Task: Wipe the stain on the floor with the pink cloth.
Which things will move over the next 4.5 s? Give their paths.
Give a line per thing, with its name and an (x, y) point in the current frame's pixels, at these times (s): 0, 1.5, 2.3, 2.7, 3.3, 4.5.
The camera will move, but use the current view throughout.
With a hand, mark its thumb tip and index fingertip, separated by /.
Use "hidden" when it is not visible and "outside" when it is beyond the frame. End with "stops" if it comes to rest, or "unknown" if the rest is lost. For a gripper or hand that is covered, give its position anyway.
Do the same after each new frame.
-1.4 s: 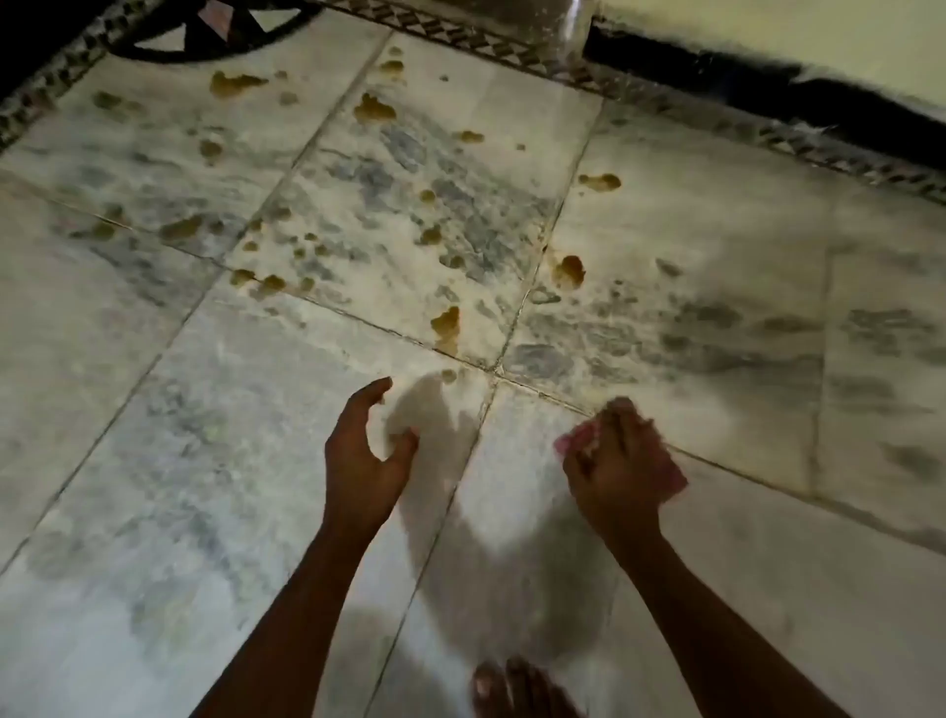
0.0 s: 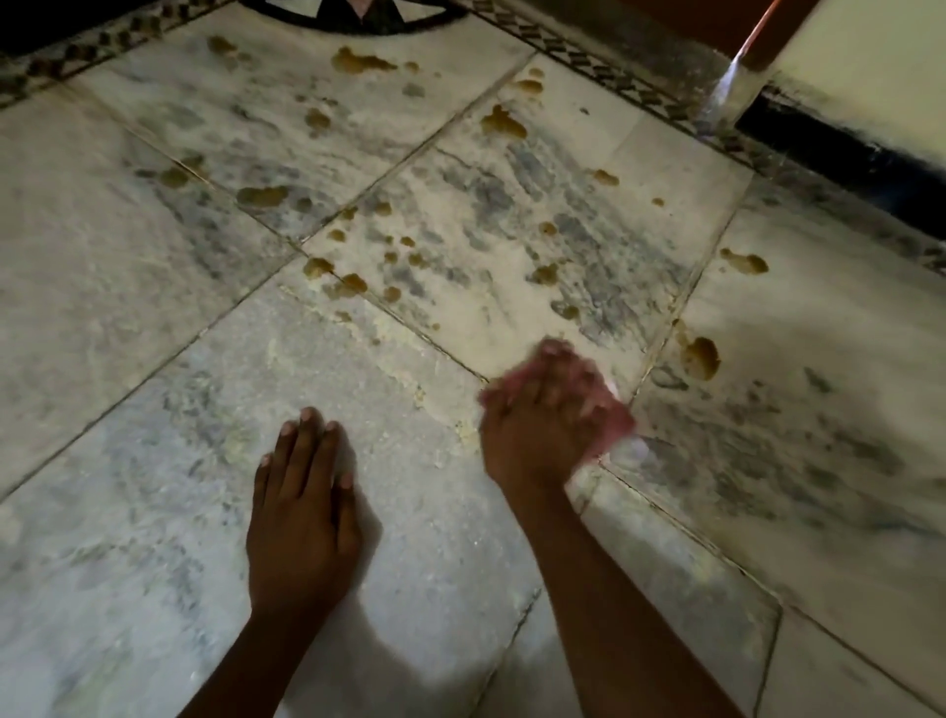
pink cloth: (562, 403) (397, 339) (336, 272) (323, 246) (271, 301) (280, 204)
left hand: (339, 480)/(325, 426) (183, 339)/(137, 313) (187, 341)/(144, 318) (185, 337)/(147, 314) (88, 264)/(50, 245) (84, 265)/(45, 240)
right hand: (503, 389)/(555, 355) (347, 372)/(349, 311) (283, 291)/(298, 234) (263, 251)/(290, 214) (244, 346)/(216, 292) (213, 192)/(262, 165)

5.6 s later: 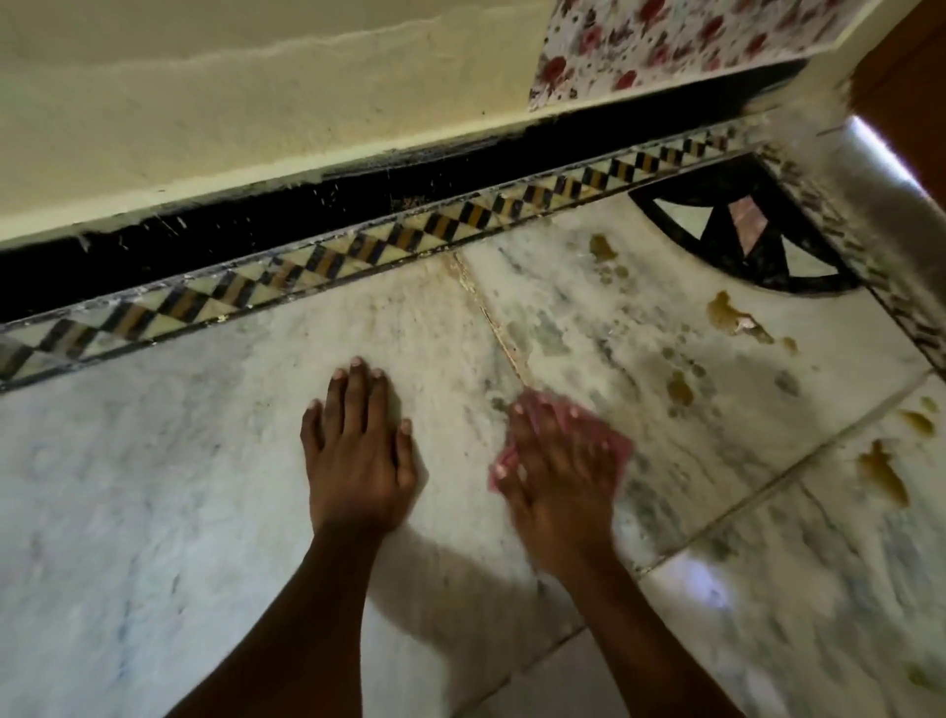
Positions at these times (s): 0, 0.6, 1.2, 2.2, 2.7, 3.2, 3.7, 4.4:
pink cloth: (562, 452) (559, 332) (476, 268) (500, 291) (524, 334) (543, 380) (600, 457) (645, 373)
left hand: (403, 418)/(371, 368) (400, 421)/(369, 369) (399, 419)/(370, 369) (400, 419)/(370, 368) (402, 419)/(370, 369) (405, 421)/(372, 370) (507, 396)/(486, 337) (503, 368)/(469, 321)
right hand: (510, 468)/(526, 412) (507, 306)/(542, 274) (420, 269)/(442, 225) (447, 298)/(456, 250) (462, 332)/(490, 283) (480, 376)/(504, 330) (541, 468)/(549, 411) (589, 346)/(623, 314)

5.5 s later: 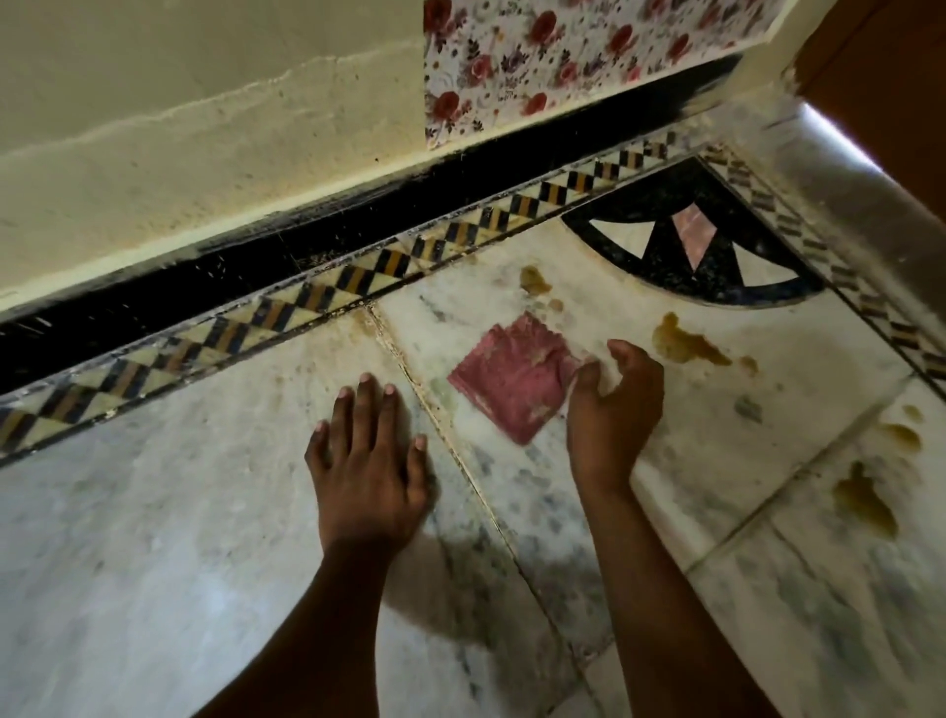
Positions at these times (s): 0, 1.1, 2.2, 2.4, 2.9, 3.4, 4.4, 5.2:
pink cloth: (514, 376) (449, 314) (627, 407) (646, 540) (758, 604) (847, 672) outside outside
left hand: (415, 434)/(383, 386) (414, 437)/(382, 387) (422, 441)/(392, 388) (439, 457)/(411, 406) (590, 617)/(567, 547) (606, 633)/(588, 559) outside/(758, 668) outside/(760, 668)
right hand: (594, 366)/(607, 347) (424, 334)/(431, 285) (589, 412)/(617, 367) (617, 564)/(628, 494) (717, 617)/(734, 559) (787, 656)/(825, 611) outside outside

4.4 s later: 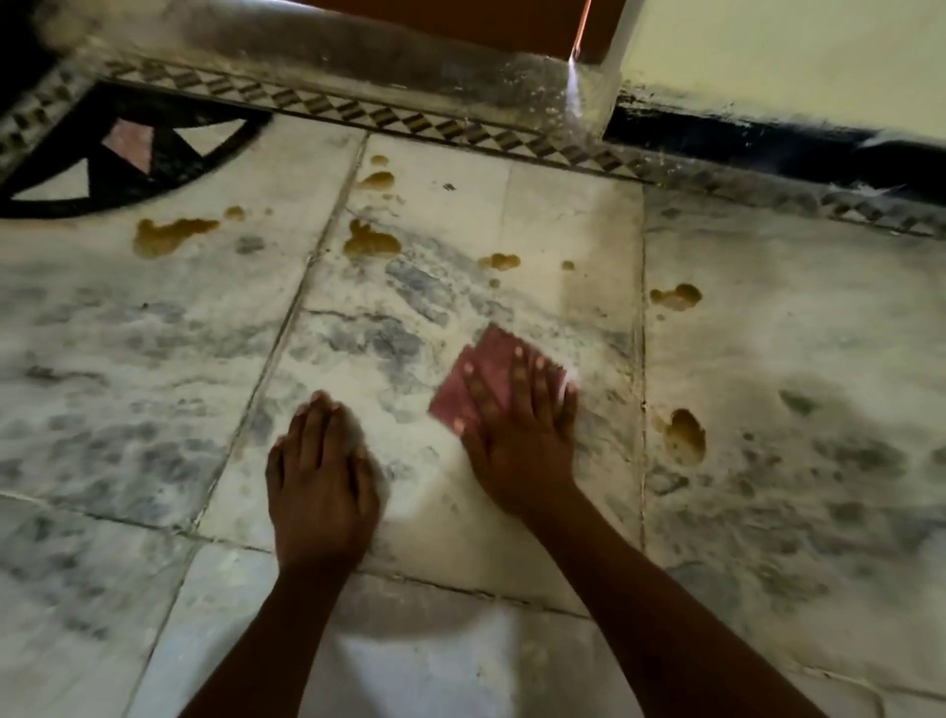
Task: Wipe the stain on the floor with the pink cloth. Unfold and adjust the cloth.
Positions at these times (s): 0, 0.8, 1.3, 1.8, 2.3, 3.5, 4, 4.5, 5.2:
pink cloth: (500, 388) (603, 402) (623, 427) (615, 428) (641, 465) (563, 495) (726, 519) (739, 500) (707, 519)
left hand: (355, 451)/(331, 408) (357, 449)/(331, 406) (447, 438)/(418, 390) (443, 434)/(412, 391) (443, 434)/(412, 390) (478, 456)/(484, 436) (765, 651)/(720, 577) (686, 570)/(709, 573) (710, 474)/(708, 489)
right hand: (463, 420)/(477, 365) (561, 422)/(592, 370) (594, 454)/(620, 401) (581, 459)/(608, 402) (614, 500)/(637, 441) (572, 475)/(542, 457) (775, 470)/(664, 463) (781, 486)/(697, 426) (726, 497)/(669, 460)

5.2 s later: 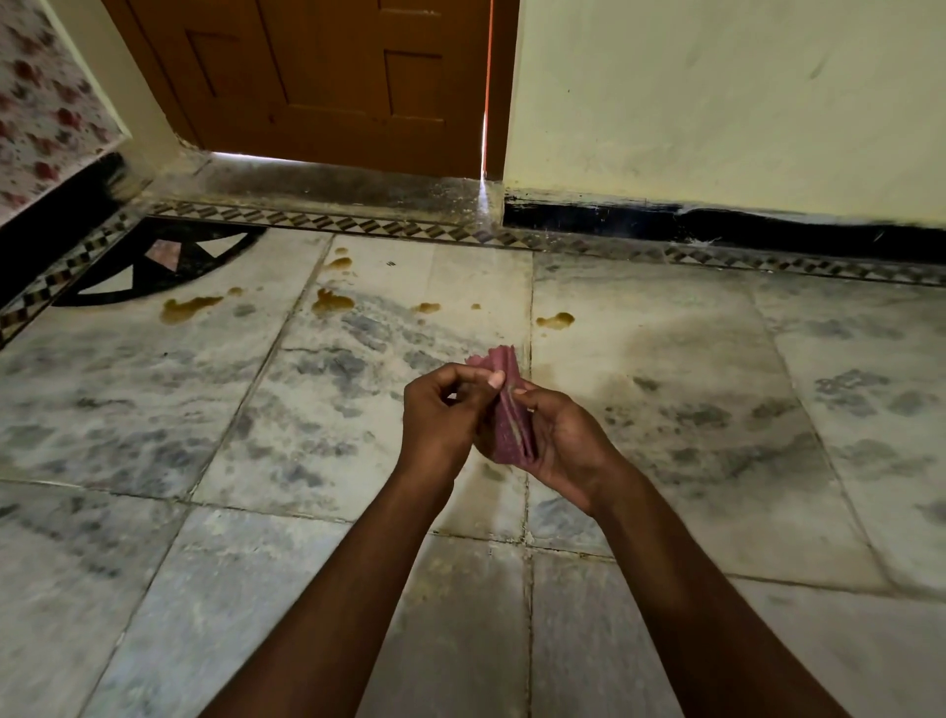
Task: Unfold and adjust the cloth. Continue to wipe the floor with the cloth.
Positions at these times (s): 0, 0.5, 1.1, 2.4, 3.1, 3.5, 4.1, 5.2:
pink cloth: (504, 407) (462, 387) (492, 414) (515, 411) (570, 335) (555, 342) (496, 314) (393, 335)
left hand: (496, 375)/(496, 384) (456, 409)/(457, 418) (433, 388)/(479, 402) (459, 440)/(455, 412) (392, 382)/(381, 360) (391, 378)/(380, 359) (390, 380)/(378, 356) (233, 386)/(213, 377)
right hand: (517, 395)/(483, 378) (544, 385)/(513, 388) (499, 388)/(501, 342) (529, 420)/(537, 400) (548, 335)/(574, 316) (535, 343)/(561, 318) (467, 306)/(498, 290) (369, 353)/(374, 328)

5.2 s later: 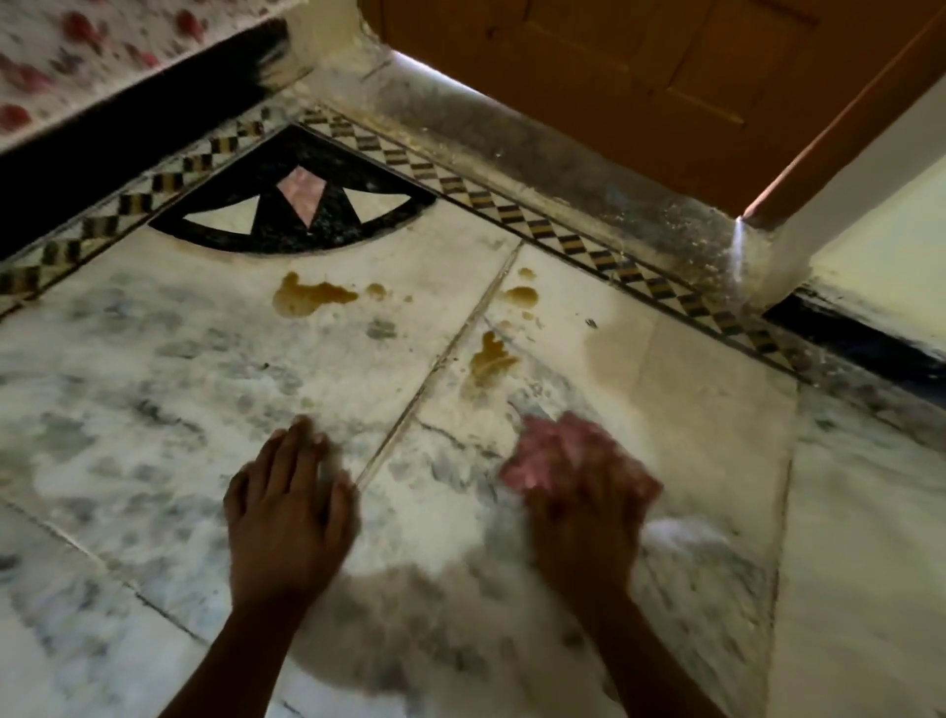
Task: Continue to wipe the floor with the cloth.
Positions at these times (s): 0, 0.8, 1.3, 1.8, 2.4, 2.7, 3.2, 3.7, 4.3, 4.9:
pink cloth: (578, 466) (462, 451) (478, 456) (421, 422) (375, 347) (394, 375) (363, 325) (351, 307) (313, 283) (279, 281)
left hand: (340, 478)/(316, 439) (336, 476)/(313, 436) (290, 476)/(278, 421) (182, 427)/(151, 390) (185, 431)/(143, 382) stops
right hand: (536, 481)/(549, 436) (425, 486)/(423, 428) (439, 489)/(443, 434) (389, 453)/(392, 398) (331, 342)/(364, 298) (356, 398)/(375, 350) (330, 334)/(352, 298) (309, 317)/(332, 275) (254, 284)/(282, 249) (244, 298)/(240, 269)

